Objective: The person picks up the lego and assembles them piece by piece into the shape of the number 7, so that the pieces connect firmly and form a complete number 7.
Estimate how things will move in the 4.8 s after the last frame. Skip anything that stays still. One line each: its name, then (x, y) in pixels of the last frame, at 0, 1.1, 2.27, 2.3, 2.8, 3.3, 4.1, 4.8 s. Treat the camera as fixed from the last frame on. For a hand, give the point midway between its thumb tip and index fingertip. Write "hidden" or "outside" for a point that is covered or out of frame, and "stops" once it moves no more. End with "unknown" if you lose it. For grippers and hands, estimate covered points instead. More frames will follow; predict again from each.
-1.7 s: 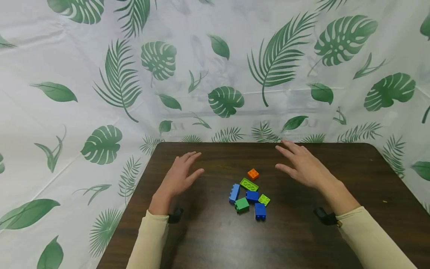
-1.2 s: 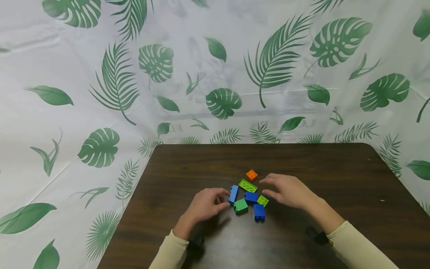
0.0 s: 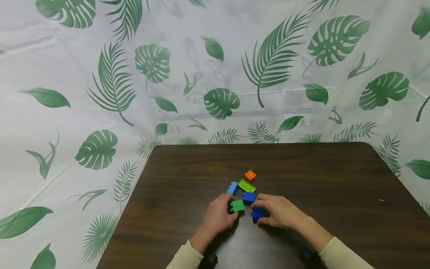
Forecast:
dark blue square brick: (257, 214) (245, 201) (239, 201) stops
right hand: (256, 215) (246, 194) (241, 195) (241, 195) (240, 201) (241, 202) (242, 202) (250, 196)

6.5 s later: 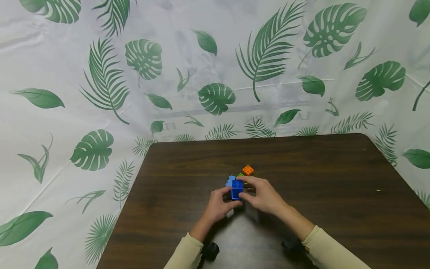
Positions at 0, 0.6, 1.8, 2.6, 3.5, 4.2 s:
long lime green plate: (241, 176) (241, 176) (241, 176) (241, 176) (249, 180) (241, 171)
left hand: (243, 196) (244, 196) (241, 187) (241, 188) (241, 186) (246, 191)
right hand: (239, 186) (238, 190) (238, 190) (255, 182) (254, 183) (247, 178)

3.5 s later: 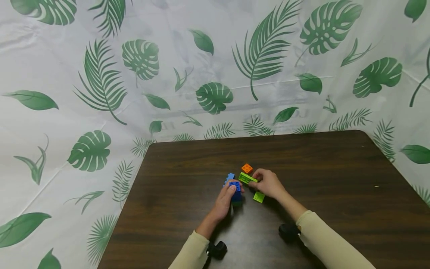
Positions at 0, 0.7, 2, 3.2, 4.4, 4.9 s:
long lime green plate: (247, 179) (239, 171) (229, 183) stops
small lime green plate: (259, 197) (259, 197) hidden hidden (259, 197) (247, 184)
right hand: (253, 182) (246, 177) (236, 189) (237, 190) (258, 199) (247, 185)

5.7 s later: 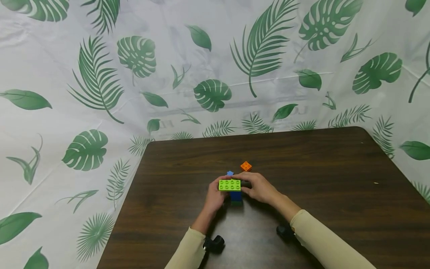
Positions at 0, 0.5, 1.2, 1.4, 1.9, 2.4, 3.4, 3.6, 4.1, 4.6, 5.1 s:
small lime green plate: (235, 180) (228, 179) (213, 183) (213, 184) (214, 182) (215, 183) (214, 188) stops
long light blue brick: (230, 173) (230, 173) (236, 180) (239, 182) (244, 187) (247, 188) (218, 180) stops
left hand: (232, 184) (227, 182) (214, 179) stops
right hand: (237, 183) (239, 178) (240, 182) (242, 184) (244, 189) (247, 188) (222, 181) (222, 182) (223, 178) stops

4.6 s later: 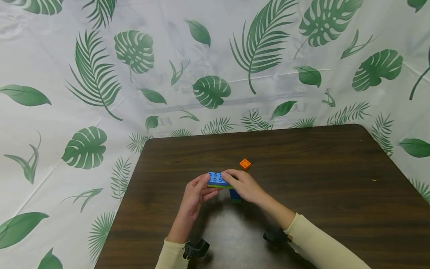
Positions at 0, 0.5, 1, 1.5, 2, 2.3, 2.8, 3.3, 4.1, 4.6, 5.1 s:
orange square brick: (245, 164) (245, 164) (245, 164) (245, 164) (245, 164) (245, 164) (244, 164) (246, 166) (249, 166) (238, 174) (236, 179)
right hand: (223, 174) (223, 174) (222, 174) (223, 175) (223, 175) (225, 173) (248, 167) (249, 170) (252, 168) (242, 177) (239, 184)

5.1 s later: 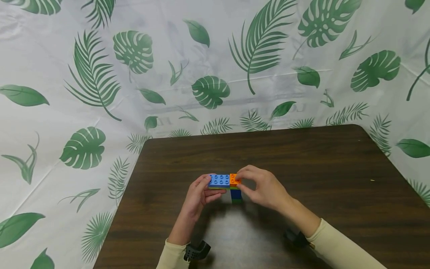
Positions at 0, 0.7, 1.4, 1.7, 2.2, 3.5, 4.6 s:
green square brick: (236, 200) (237, 201) (237, 201) (237, 201) (237, 200) (251, 213) (252, 212)
dark blue square brick: (236, 197) (237, 197) (237, 197) (237, 197) (237, 197) (249, 200) (248, 199)
dark blue square brick: (236, 192) (236, 192) (236, 192) (236, 192) (237, 191) (247, 187) (245, 187)
long lime green plate: (230, 188) (231, 187) (231, 188) (231, 188) (231, 188) (239, 179) (239, 181)
small lime green plate: (214, 188) (214, 187) (214, 188) (214, 188) (214, 188) (225, 181) (227, 183)
long light blue brick: (219, 180) (220, 180) (219, 180) (219, 180) (220, 181) (230, 175) (231, 178)
orange square brick: (235, 179) (235, 180) (235, 180) (235, 181) (235, 180) (244, 173) (243, 177)
left hand: (215, 176) (216, 175) (215, 176) (215, 176) (216, 176) (220, 179) (223, 185)
right hand: (238, 184) (238, 186) (238, 185) (238, 185) (238, 185) (251, 173) (251, 178)

